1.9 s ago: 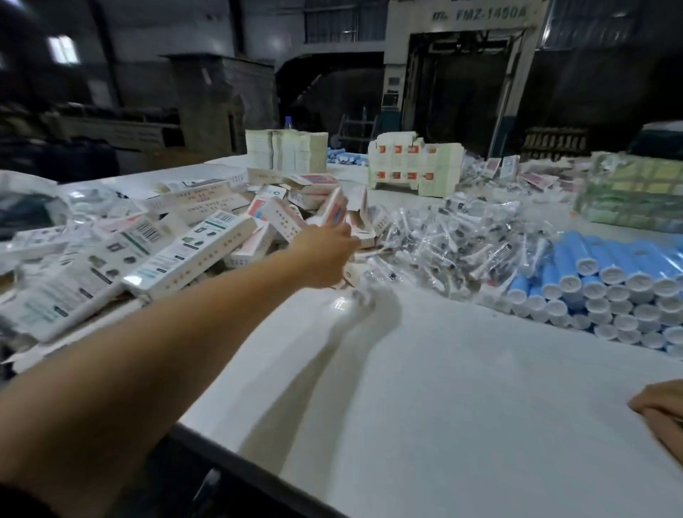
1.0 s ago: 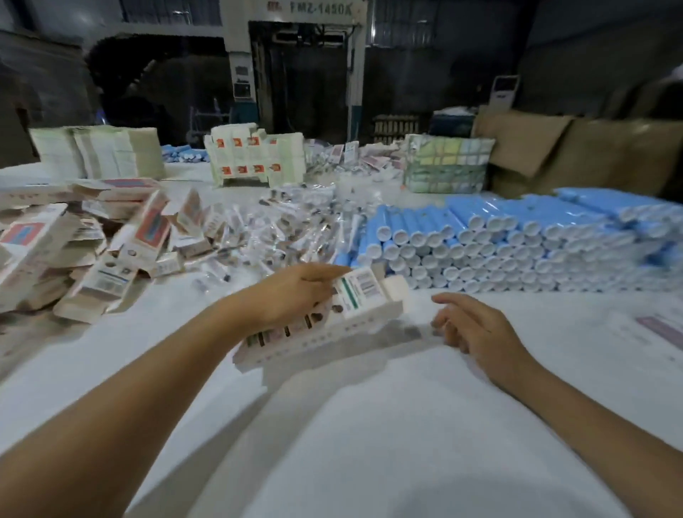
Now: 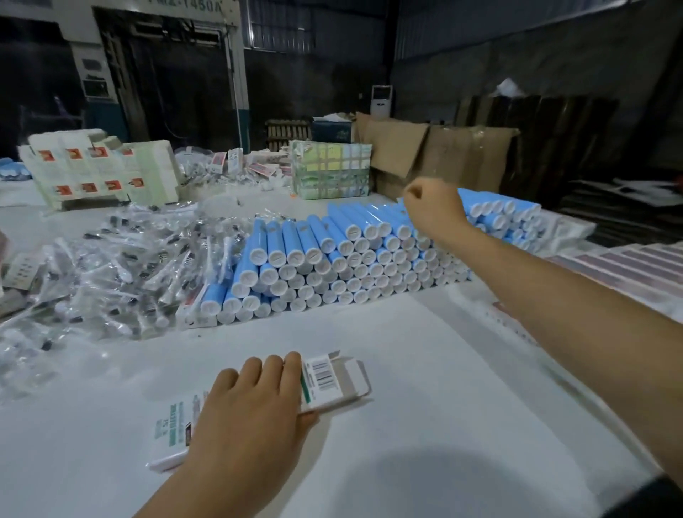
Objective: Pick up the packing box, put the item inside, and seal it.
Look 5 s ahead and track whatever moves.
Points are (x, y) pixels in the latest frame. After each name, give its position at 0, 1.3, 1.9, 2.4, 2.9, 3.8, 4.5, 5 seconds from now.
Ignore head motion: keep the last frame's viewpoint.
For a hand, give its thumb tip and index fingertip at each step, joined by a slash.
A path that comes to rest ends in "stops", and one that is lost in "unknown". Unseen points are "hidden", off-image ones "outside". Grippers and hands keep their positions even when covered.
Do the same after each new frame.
white toothbrush box: (256, 411) (239, 386) (246, 394) (245, 392) (243, 389) (247, 376) (235, 373) (248, 390)
left hand: (317, 410)/(283, 371) (308, 369)/(276, 321) (287, 387)/(268, 348) unknown
right hand: (413, 194)/(409, 207) (373, 314)/(384, 296) (151, 300)/(139, 304) (74, 299)/(56, 311) (203, 208)/(194, 184) (322, 304)/(309, 315) (313, 342)/(319, 308) (316, 344)/(314, 359)

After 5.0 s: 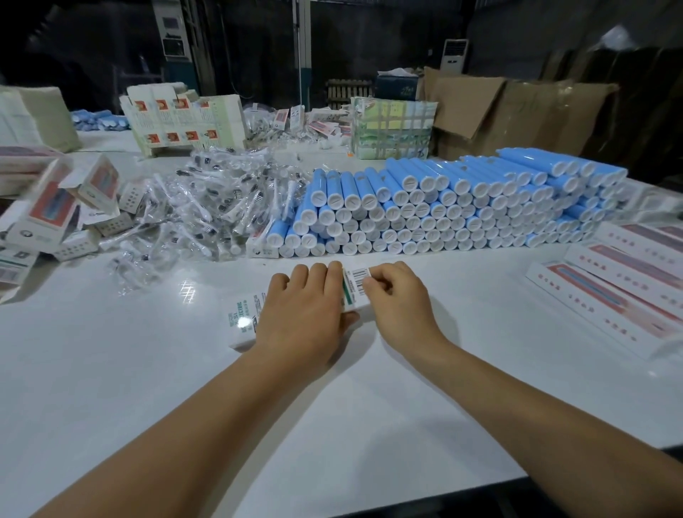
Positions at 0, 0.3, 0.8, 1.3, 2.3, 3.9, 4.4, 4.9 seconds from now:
white toothbrush box: (304, 307) (301, 299) (311, 300) (312, 298) (309, 301) (351, 234) outside outside
left hand: (350, 313)/(323, 272) (353, 297)/(326, 249) (366, 296)/(335, 255) (361, 300)/(328, 263) (366, 301)/(335, 249) (303, 288)/(317, 263) unknown
right hand: (365, 277)/(363, 288) (376, 256)/(385, 244) (365, 271)/(366, 250) (377, 263)/(359, 252) (358, 278)/(366, 245) (370, 267)/(367, 229) outside (616, 210)/(599, 207)

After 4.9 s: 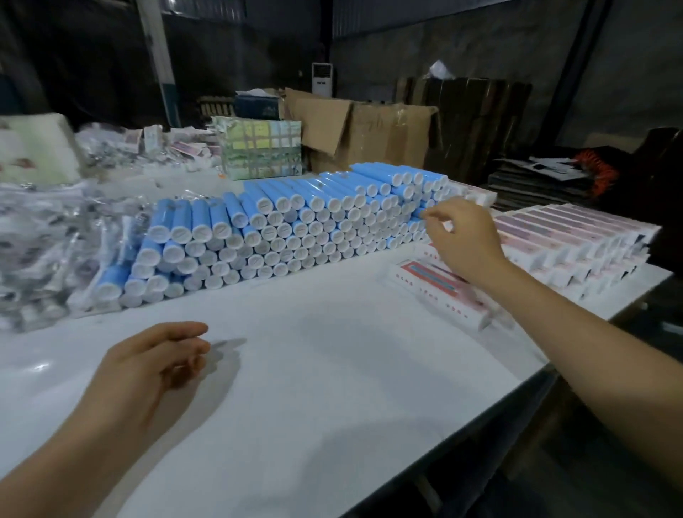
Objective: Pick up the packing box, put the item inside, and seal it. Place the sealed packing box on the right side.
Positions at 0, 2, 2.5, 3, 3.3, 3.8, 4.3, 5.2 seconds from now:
white toothbrush box: hidden hidden (159, 352) (160, 366) (161, 374) (167, 370) (159, 353) (159, 371)
blue toothbrush handle: hidden hidden hidden hidden hidden (364, 171) (304, 230) hidden

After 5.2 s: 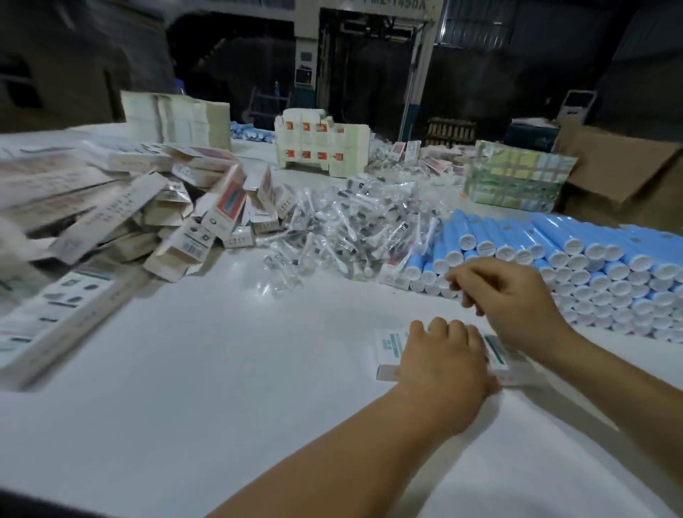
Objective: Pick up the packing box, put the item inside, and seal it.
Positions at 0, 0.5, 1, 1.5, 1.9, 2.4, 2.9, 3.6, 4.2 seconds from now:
white toothbrush box: (448, 358) (445, 358) (443, 359) (455, 345) (452, 344) (439, 328) (447, 336) (447, 351) (460, 341)
wrapped white brush head: hidden (286, 268) (425, 232) (551, 324) hidden hidden hidden hidden hidden
right hand: (457, 272)/(445, 284) (311, 266)/(290, 259) (435, 213)/(431, 192) (567, 320)/(585, 308) (548, 305)/(530, 310) (527, 330)/(530, 313) (528, 324)/(527, 303) (527, 327)/(518, 340) (531, 316)/(502, 302)

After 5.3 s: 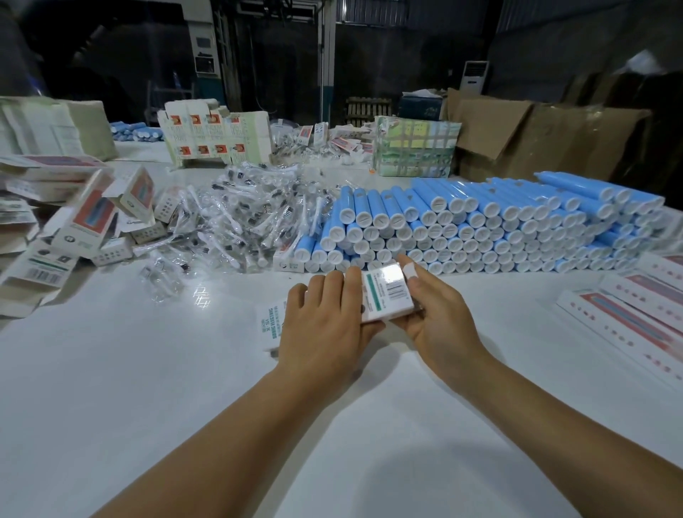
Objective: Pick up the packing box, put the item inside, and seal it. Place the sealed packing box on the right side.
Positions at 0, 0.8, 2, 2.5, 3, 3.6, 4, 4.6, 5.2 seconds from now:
white toothbrush box: (337, 305) (335, 307) (337, 295) (617, 250) outside hidden hidden hidden hidden
left hand: (375, 324)/(342, 277) (383, 303)/(341, 270) (300, 264)/(338, 276) unknown
right hand: (406, 279)/(391, 253) (393, 292)/(397, 251) (342, 321)/(343, 276) (620, 258)/(623, 231) outside (394, 315)/(383, 315) (393, 324)/(380, 326) unknown

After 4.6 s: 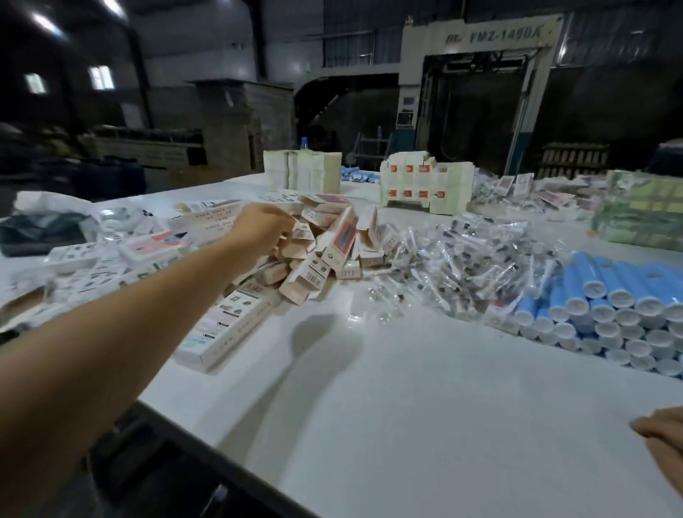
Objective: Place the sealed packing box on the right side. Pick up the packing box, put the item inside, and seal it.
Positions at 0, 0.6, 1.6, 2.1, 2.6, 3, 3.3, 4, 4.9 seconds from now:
white toothbrush box: hidden hidden (592, 422) (589, 429) (582, 432) (573, 431) (582, 432) (591, 405) hidden

